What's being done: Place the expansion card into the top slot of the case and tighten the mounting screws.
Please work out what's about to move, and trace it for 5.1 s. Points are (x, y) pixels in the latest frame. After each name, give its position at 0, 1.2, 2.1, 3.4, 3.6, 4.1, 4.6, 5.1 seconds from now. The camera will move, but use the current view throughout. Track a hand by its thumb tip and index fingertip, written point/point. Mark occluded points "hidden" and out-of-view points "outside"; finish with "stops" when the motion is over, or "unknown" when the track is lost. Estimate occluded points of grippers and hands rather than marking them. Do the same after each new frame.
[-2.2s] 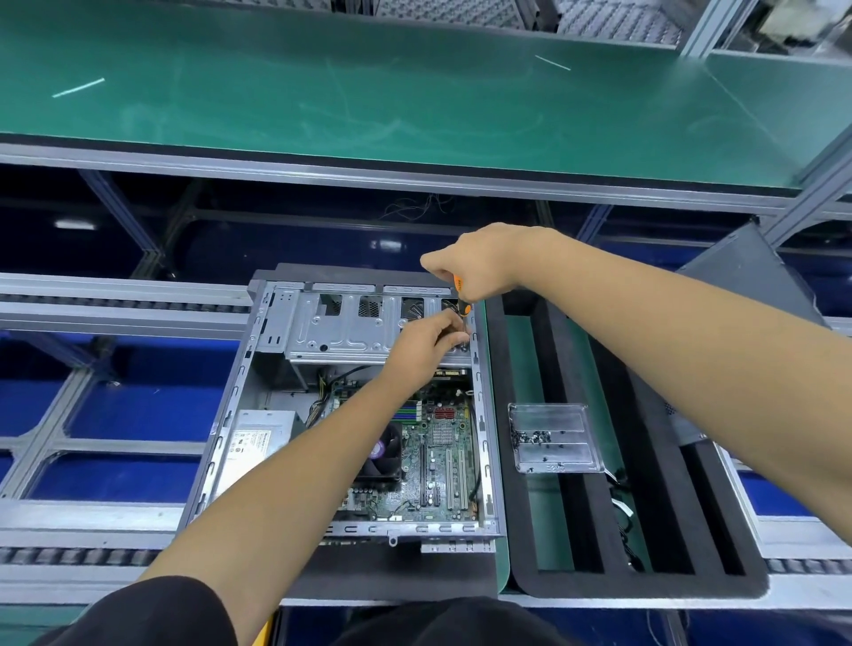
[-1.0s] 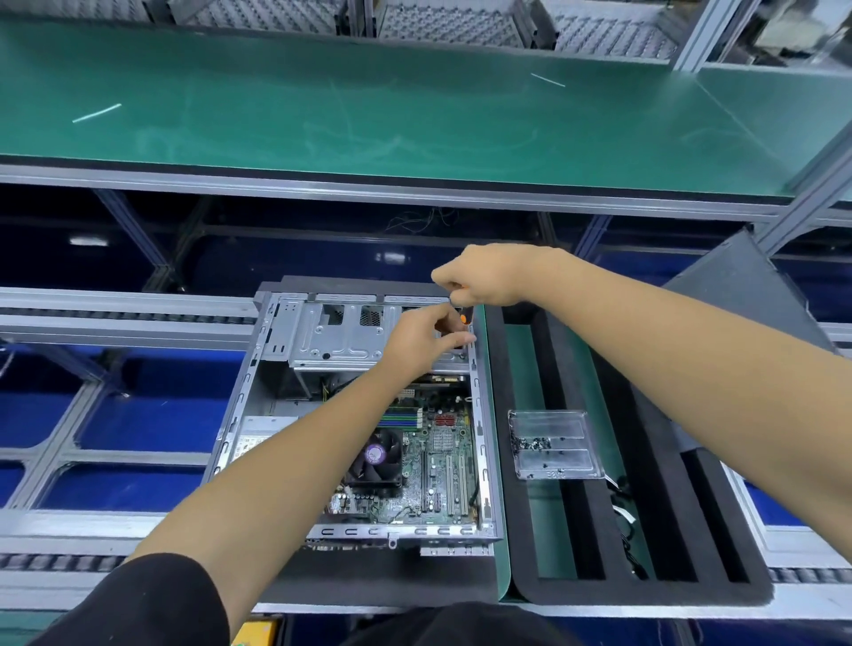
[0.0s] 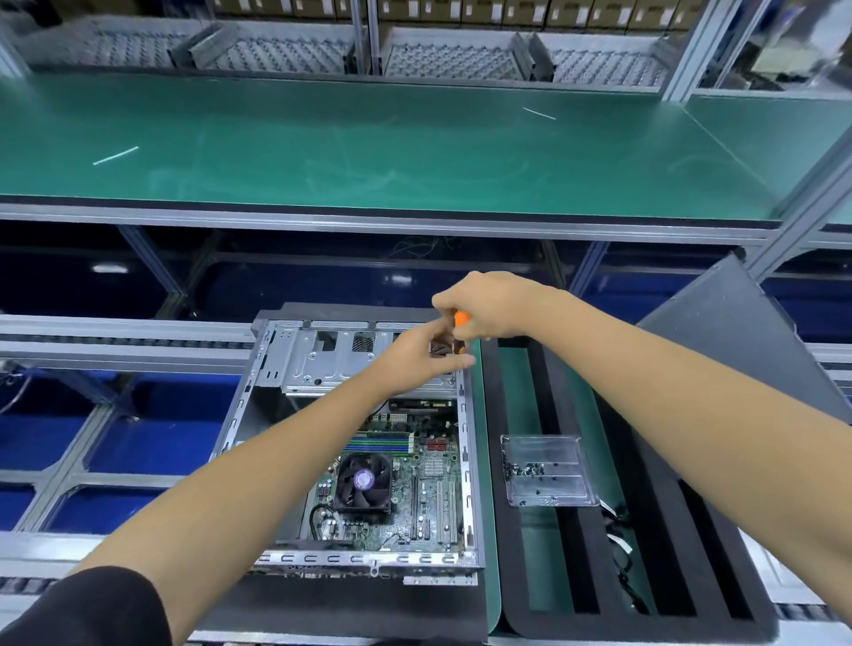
orange and black screwdriver: (459, 324) (452, 341) (465, 346) (459, 344) (458, 344) (463, 343) (453, 347) (493, 314)
left hand: (471, 359)/(462, 348) (473, 318)/(447, 313) (457, 320)/(471, 330) (482, 324)/(465, 318) (465, 326)/(464, 324) (460, 338)/(474, 335) (451, 330)/(466, 341) (489, 303)/(481, 291)
right hand: (462, 327)/(458, 322) (454, 357)/(449, 375) (459, 359)/(459, 373) (456, 359)/(455, 363) (459, 358)/(456, 362) (457, 360)/(455, 374) (454, 363)/(456, 373) (529, 376)/(523, 365)

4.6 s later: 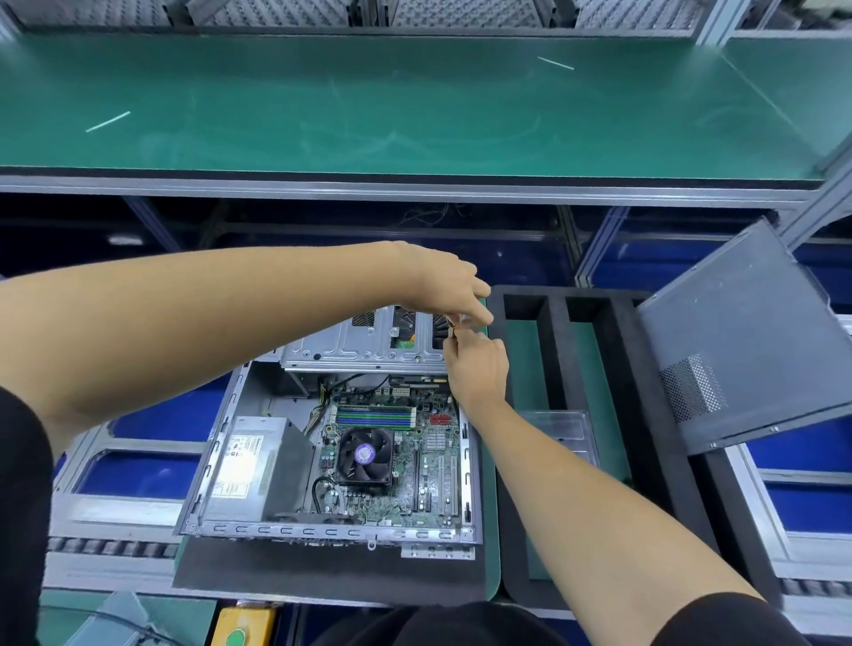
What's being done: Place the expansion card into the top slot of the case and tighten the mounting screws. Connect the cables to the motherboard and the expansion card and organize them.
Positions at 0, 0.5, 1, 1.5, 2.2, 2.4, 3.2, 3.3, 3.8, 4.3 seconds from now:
orange and black screwdriver: (453, 322) (494, 288) (566, 394) hidden hidden hidden (501, 429) stops
black cable bundle with white tags: (637, 510) (637, 510) (637, 510) (648, 542) (635, 514) (661, 525) (691, 468) (708, 436) (793, 259) (607, 224)
left hand: (452, 303)/(468, 315) (491, 275)/(483, 262) (538, 389)/(533, 405) (501, 428)/(496, 383) (483, 412)/(499, 380) (485, 408)/(496, 376) (488, 403)/(501, 380) (493, 394)/(505, 375) (582, 299)/(553, 306) (430, 237)/(481, 268)
right hand: (457, 337)/(459, 347) (534, 351)/(529, 340) (629, 435)/(616, 432) (627, 498)/(616, 497) (640, 507)/(623, 496) (650, 494)/(640, 489) (708, 389)/(704, 390) (716, 364)/(713, 367) (756, 172)/(743, 191) (576, 101)/(558, 116)

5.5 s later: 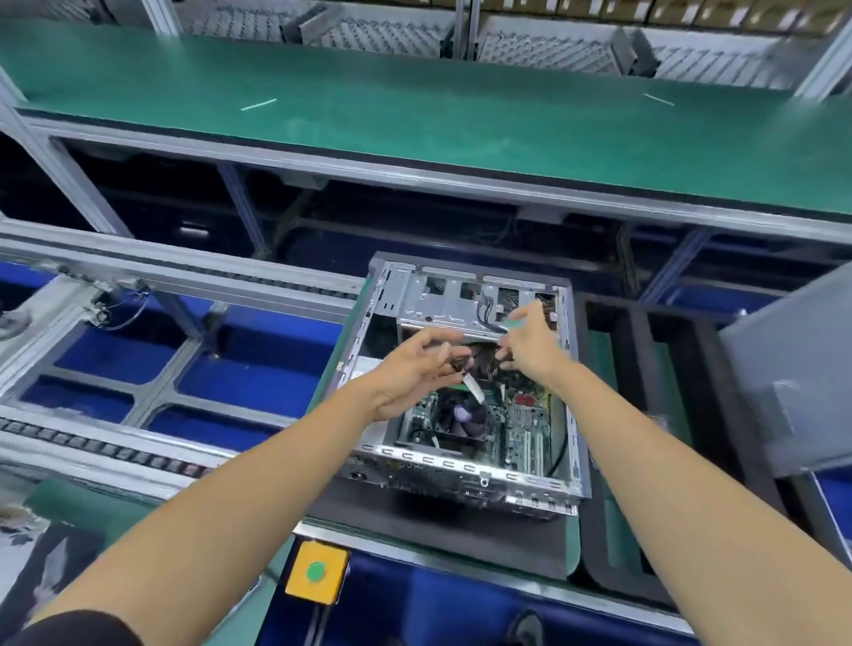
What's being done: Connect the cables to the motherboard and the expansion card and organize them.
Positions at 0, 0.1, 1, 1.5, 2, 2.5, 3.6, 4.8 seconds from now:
black cable bundle with white tags: (482, 353) (483, 351) (458, 423) (481, 414) (495, 414) (493, 405) (505, 401) (504, 370)
left hand: (454, 356)/(461, 342) (462, 371)/(465, 341) (466, 427)/(458, 403) (494, 417)/(487, 417) (510, 412)/(504, 416) (500, 387)/(498, 394) (513, 376)/(515, 377) (512, 328)/(517, 336)
right hand: (509, 335)/(509, 323) (505, 333)/(509, 330) (466, 402)/(467, 409) (498, 402)/(492, 392) (515, 395)/(509, 380) (520, 396)/(511, 380) (572, 361)/(563, 345) (570, 331)/(546, 335)

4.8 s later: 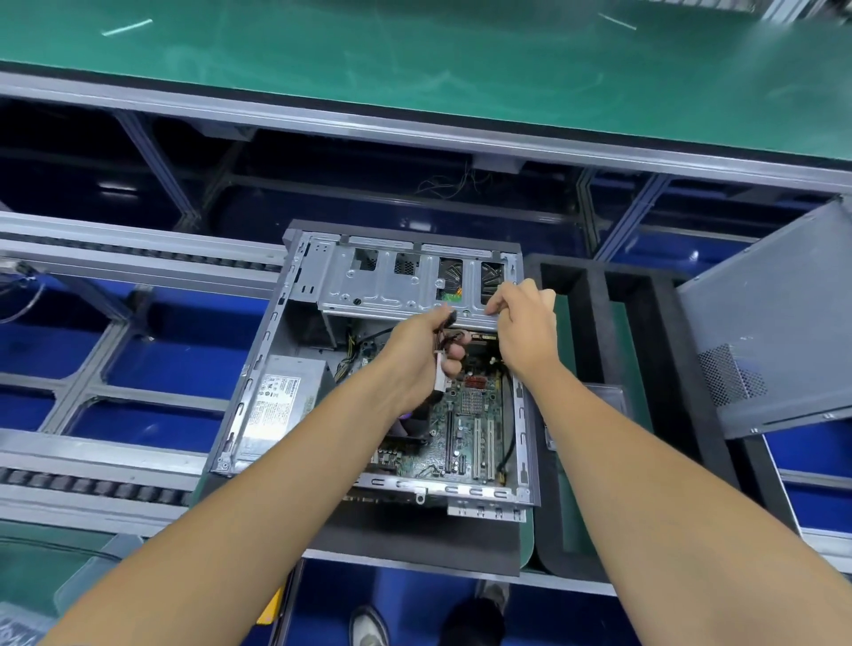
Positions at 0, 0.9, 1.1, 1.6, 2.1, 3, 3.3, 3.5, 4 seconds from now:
black cable bundle with white tags: (443, 362) (439, 387) (453, 387) (461, 404) (474, 381) (476, 359) (481, 350) (480, 348) (478, 343)
left hand: (450, 312)/(456, 321) (464, 363)/(446, 370) (451, 347)/(462, 351) (473, 364)/(451, 358) (487, 373)/(458, 377) (482, 361)/(470, 356) (484, 355)/(474, 357) (483, 352)/(475, 354) (481, 347)/(475, 351)

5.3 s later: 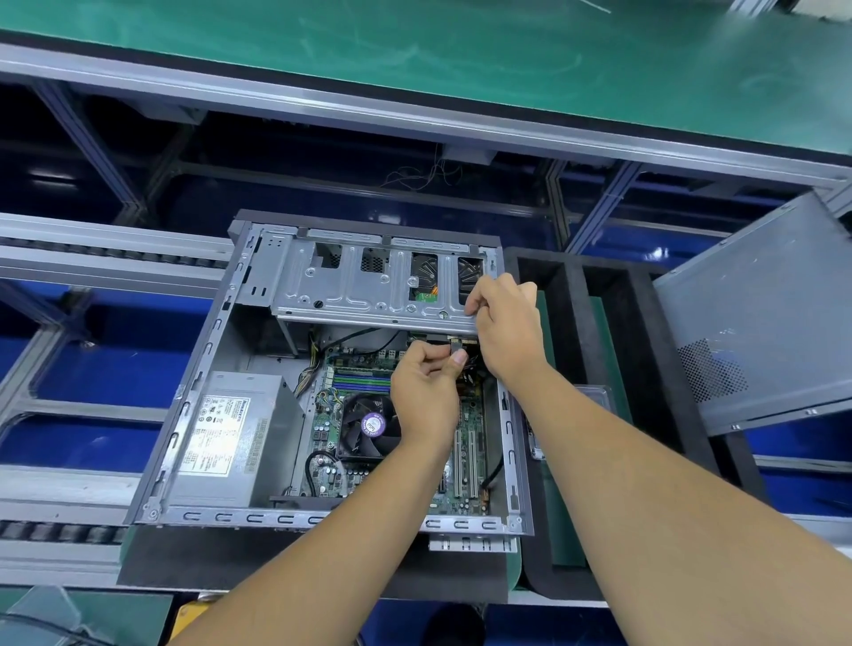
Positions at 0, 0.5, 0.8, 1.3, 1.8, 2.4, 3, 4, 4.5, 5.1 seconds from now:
black cable bundle with white tags: (457, 349) (457, 348) (454, 348) (453, 348) (452, 348) (452, 347) (453, 345) (456, 364) (460, 367) (465, 359)
left hand: (460, 355)/(452, 358) (461, 354)/(443, 352) (459, 351)/(444, 349) (458, 347)/(436, 349) (459, 348)/(435, 351) (458, 349)/(418, 347) (473, 345)/(422, 346) (490, 364)/(485, 363) (483, 380)/(484, 370) (488, 375)/(468, 342)

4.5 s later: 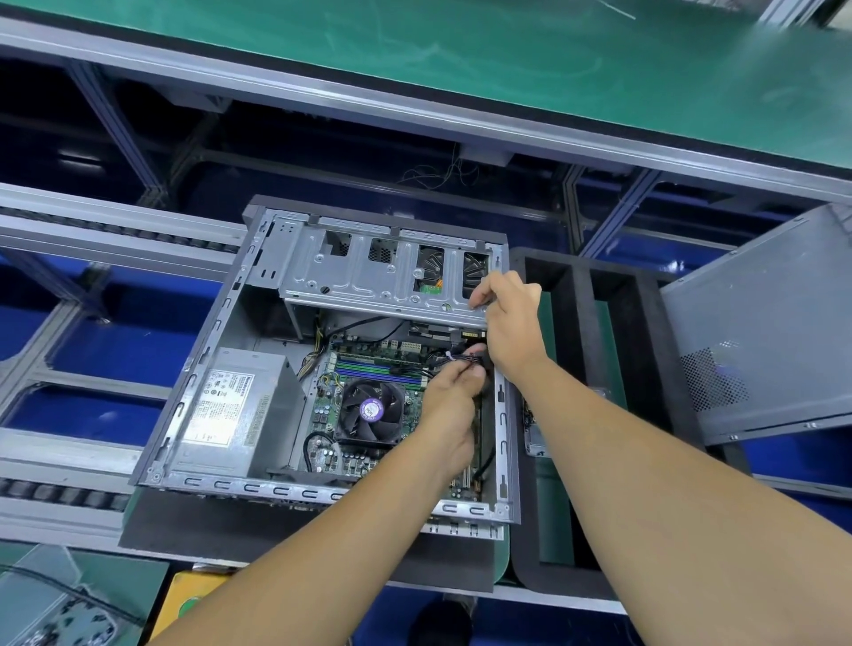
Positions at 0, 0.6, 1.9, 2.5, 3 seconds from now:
left hand: (481, 374)/(482, 364) (485, 369)/(468, 335) (461, 346)/(459, 358) (470, 361)/(458, 367) (475, 357)/(481, 360)

